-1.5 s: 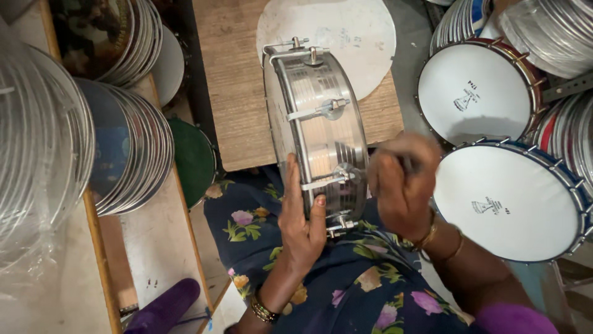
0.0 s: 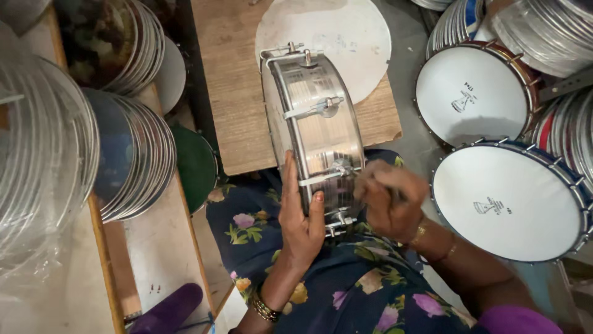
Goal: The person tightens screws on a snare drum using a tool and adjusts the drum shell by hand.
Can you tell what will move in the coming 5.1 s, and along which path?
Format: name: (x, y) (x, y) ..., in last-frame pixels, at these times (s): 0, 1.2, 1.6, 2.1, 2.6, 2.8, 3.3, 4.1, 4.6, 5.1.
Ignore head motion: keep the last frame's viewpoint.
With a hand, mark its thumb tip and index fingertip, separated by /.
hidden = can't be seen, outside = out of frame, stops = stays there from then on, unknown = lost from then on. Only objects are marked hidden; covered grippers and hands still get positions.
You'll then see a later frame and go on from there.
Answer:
steel snare drum: (313, 139) (312, 142) (314, 143) (314, 154) (302, 164) (303, 166) stops
metal socket wrench: (375, 184) (381, 141) (381, 142) (415, 188) (360, 178) (341, 128) (357, 177) (354, 131) (352, 121) (363, 194)
left hand: (317, 191)/(290, 158) (316, 199)/(291, 168) (312, 188)/(273, 150) (309, 159)/(312, 143) (298, 183)/(303, 164) (298, 187)/(303, 167) stops
right hand: (375, 180)/(381, 172) (377, 126)/(377, 105) (375, 130)/(373, 110) (415, 173)/(426, 158) (358, 167)/(364, 157) (330, 110)/(326, 92) (353, 170)/(360, 158) (341, 116)/(339, 91) (340, 92)/(333, 75) (364, 202)/(366, 193)

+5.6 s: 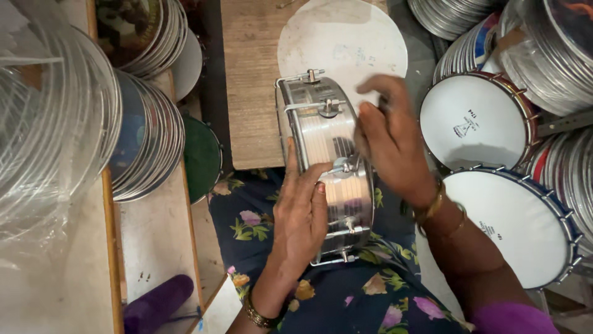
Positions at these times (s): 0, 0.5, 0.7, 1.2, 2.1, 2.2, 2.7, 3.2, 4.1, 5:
metal socket wrench: (371, 132) (380, 175) (382, 141) (406, 144) (395, 162) (392, 170) (364, 132) (378, 132) (393, 176) (385, 167)
right hand: (363, 106)/(358, 92) (387, 165)/(393, 152) (375, 125)/(374, 105) (412, 124)/(415, 110) (399, 144)/(403, 135) (388, 156)/(390, 144) (356, 93)/(348, 89) (374, 98)/(364, 88) (397, 166)/(407, 149) (375, 164)/(378, 155)

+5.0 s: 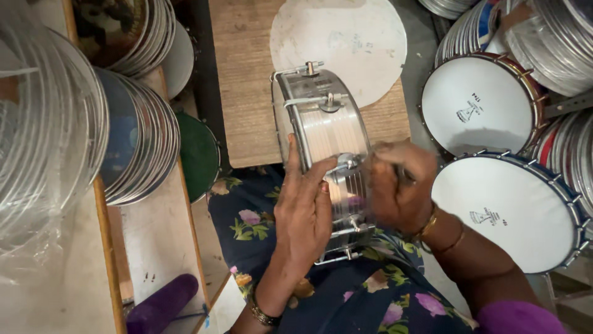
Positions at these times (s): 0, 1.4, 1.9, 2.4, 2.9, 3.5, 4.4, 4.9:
steel snare drum: (324, 160) (273, 181) (279, 143) (296, 142) (316, 146) (307, 142) (313, 121) (312, 122)
metal socket wrench: (384, 169) hidden hidden (350, 146) (395, 137) (376, 148) (372, 217) (357, 169)
left hand: (319, 180)/(330, 156) (249, 192)/(244, 186) (276, 189)/(270, 184) (285, 196)/(260, 173) (311, 161)/(307, 137) (300, 163)/(295, 142) (310, 135)/(308, 123) (312, 156)/(308, 143)
right hand: (374, 165)/(376, 157) (332, 183)/(334, 202) (336, 154)/(329, 166) (352, 114)/(349, 130) (398, 125)/(399, 109) (365, 151)/(361, 135) (373, 233)/(371, 222) (367, 175)/(361, 173)

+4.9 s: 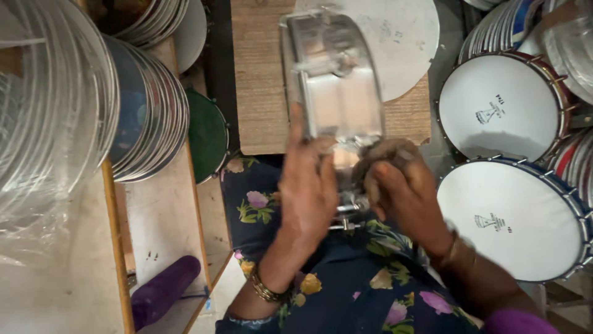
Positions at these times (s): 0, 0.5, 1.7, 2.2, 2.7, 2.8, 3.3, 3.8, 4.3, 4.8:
steel snare drum: (334, 111) (346, 114) (336, 123) (333, 129) (333, 133) (335, 133) (332, 126) stops
metal socket wrench: (375, 167) (461, 177) (400, 172) (442, 136) (384, 116) (393, 110) (394, 170) (431, 151) (389, 111) (391, 187)
left hand: (329, 149)/(327, 134) (336, 130)/(327, 109) (324, 159)/(296, 131) (326, 166)/(297, 135) (325, 168)/(298, 138) (326, 168)/(297, 138) (326, 165)/(303, 153) (321, 164)/(297, 153) stops
right hand: (385, 174)/(379, 171) (463, 175)/(430, 170) (405, 160)/(415, 154) (461, 116)/(475, 99) (391, 85)/(387, 72) (410, 78)/(412, 57) (399, 161)/(395, 167) (447, 137)/(463, 122) (384, 79)/(384, 63) (391, 174)/(396, 171)

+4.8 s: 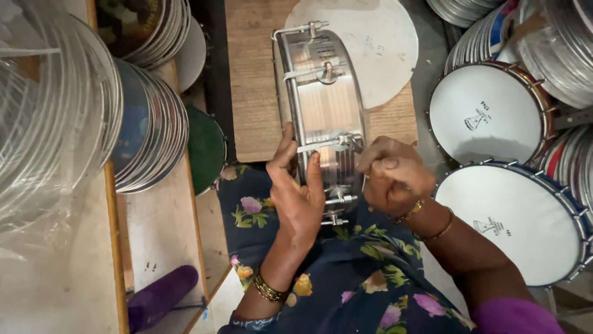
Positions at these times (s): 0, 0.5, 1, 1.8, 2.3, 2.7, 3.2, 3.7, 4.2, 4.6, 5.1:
metal socket wrench: (375, 169) (379, 98) (386, 142) (379, 159) (399, 125) (384, 129) (403, 144) (365, 109) (376, 164) (364, 110) (378, 168)
left hand: (315, 157)/(293, 145) (316, 159)/(295, 149) (317, 157)/(295, 149) (318, 162)/(298, 152) (320, 160)/(299, 150) (321, 164)/(302, 153) (318, 161)/(297, 148) (321, 166)/(302, 153) (315, 163)/(289, 134) stops
right hand: (375, 158)/(377, 153) (388, 68)/(387, 53) (389, 127)/(402, 107) (380, 143)/(383, 137) (403, 102)/(404, 86) (384, 108)/(385, 94) (414, 129)/(422, 119) (363, 78)/(357, 66) (373, 155)/(378, 142) (357, 82)/(354, 68) (375, 158)/(381, 148)

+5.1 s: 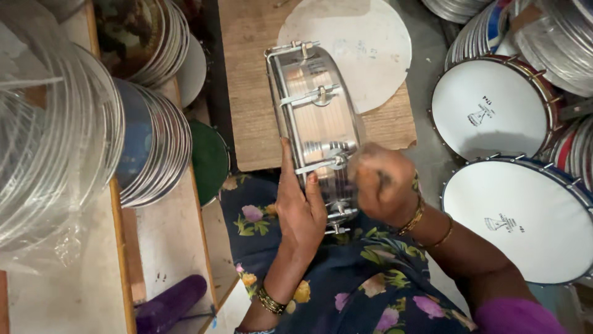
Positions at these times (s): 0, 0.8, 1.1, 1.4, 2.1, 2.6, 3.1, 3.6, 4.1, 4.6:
steel snare drum: (317, 136) (318, 136) (318, 134) (320, 135) (321, 144) (320, 139) (317, 130) (325, 144) (317, 151) (317, 153)
metal socket wrench: (367, 171) (381, 145) (375, 178) (366, 124) (359, 125) (379, 172) (383, 159) (386, 136) (380, 151) (350, 111)
left hand: (310, 172)/(282, 143) (312, 173)/(287, 143) (315, 176)/(287, 145) (317, 176)/(289, 146) (319, 132)/(282, 98) (309, 135)/(279, 104) (311, 138)/(282, 108) (314, 143)/(284, 114) (308, 183)/(281, 152) (312, 185)/(285, 155)
right hand: (364, 161)/(368, 152) (380, 136)/(383, 119) (375, 165)/(381, 158) (358, 104)/(355, 90) (346, 104)/(342, 92) (376, 167)/(375, 158) (381, 152)/(387, 140) (384, 109)/(382, 93) (386, 144)/(400, 132) (334, 88)/(332, 74)

